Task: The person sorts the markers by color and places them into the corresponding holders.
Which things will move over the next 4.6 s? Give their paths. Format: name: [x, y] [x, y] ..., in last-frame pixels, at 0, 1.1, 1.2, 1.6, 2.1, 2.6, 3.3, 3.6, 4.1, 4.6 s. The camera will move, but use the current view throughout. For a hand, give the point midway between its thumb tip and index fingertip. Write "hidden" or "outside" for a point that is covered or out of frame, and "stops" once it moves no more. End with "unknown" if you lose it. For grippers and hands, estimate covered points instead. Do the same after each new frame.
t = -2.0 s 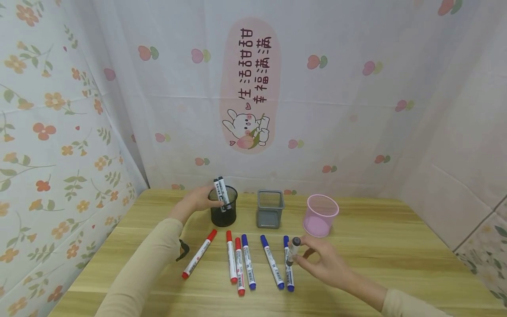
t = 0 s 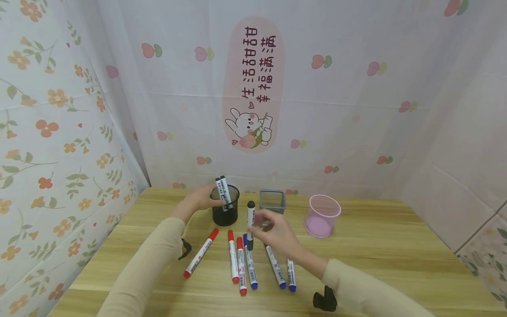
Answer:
black-capped white marker: [250, 225] [249, 197] [249, 195] [246, 188] [244, 178] [238, 170] [231, 164] [228, 164] [220, 173] [219, 185]
right hand: [252, 224] [251, 195] [251, 193] [249, 186] [247, 176] [241, 167] [235, 161] [232, 160] [224, 169] [222, 182]

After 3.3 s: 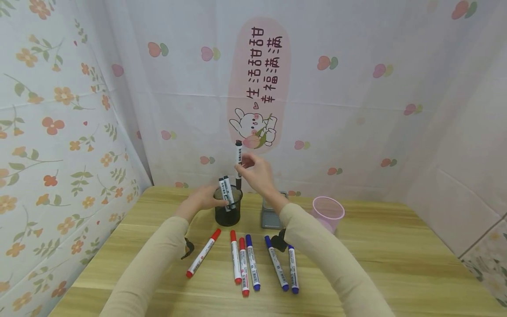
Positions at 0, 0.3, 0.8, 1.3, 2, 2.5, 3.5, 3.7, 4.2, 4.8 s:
black-capped white marker: [238, 165] [235, 164] [227, 173] [225, 185] [226, 194] stops
left hand: [228, 195] [228, 195] [229, 194] [229, 195] [227, 198] [228, 197] [226, 191] [222, 186] [242, 198] [256, 264]
right hand: [240, 161] [236, 161] [228, 169] [226, 182] [228, 191] [238, 194] [277, 210] [284, 206] [293, 194] [282, 197]

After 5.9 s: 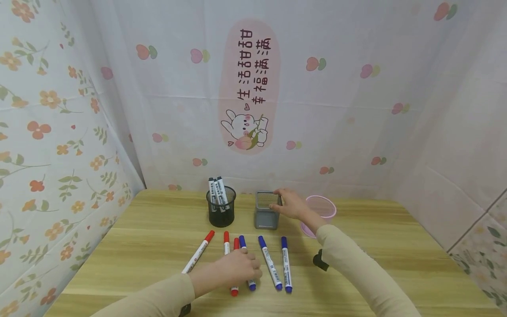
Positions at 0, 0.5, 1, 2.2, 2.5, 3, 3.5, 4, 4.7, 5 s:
blue-capped white marker: [247, 263] [254, 264] [263, 256] [261, 222] [261, 214] [260, 202] [259, 195] [260, 188] [263, 181] [265, 180]
left hand: [254, 280] [264, 278] [274, 263] [271, 216] [270, 206] [267, 193] [267, 185] [266, 177] [268, 169] [271, 169]

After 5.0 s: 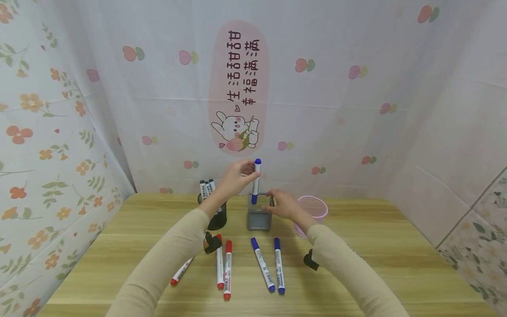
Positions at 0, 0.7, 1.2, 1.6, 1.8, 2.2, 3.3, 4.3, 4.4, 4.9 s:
blue-capped white marker: [256, 181] [258, 181] [258, 188] [255, 197] [254, 200] [254, 204] stops
left hand: [262, 170] [263, 171] [263, 179] [259, 187] [258, 190] [258, 196] [257, 196] [272, 274] [273, 278] [273, 286]

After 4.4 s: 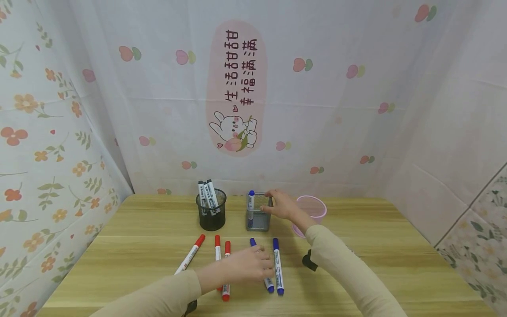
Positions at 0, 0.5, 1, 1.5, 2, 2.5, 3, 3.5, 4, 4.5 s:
blue-capped white marker: [262, 266] [262, 266] [261, 265] [260, 266] [264, 270] [268, 261] [263, 246] [254, 227] [243, 205] [238, 187]
left hand: [272, 279] [272, 287] [271, 285] [272, 282] [276, 279] [279, 258] [272, 237] [262, 217] [249, 193] [244, 176]

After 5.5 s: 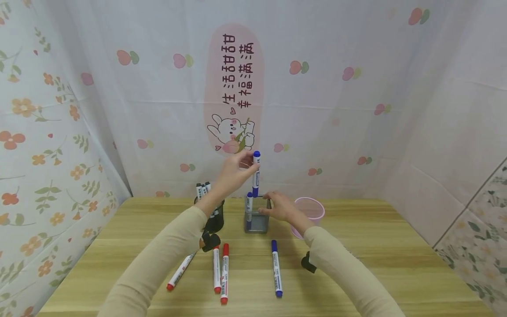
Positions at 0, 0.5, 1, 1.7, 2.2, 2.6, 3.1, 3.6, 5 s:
blue-capped white marker: [256, 174] [260, 180] [256, 192] [256, 204] [255, 211] stops
left hand: [262, 161] [265, 168] [261, 182] [261, 193] [260, 201] [258, 200] [253, 202] [269, 245] [285, 287]

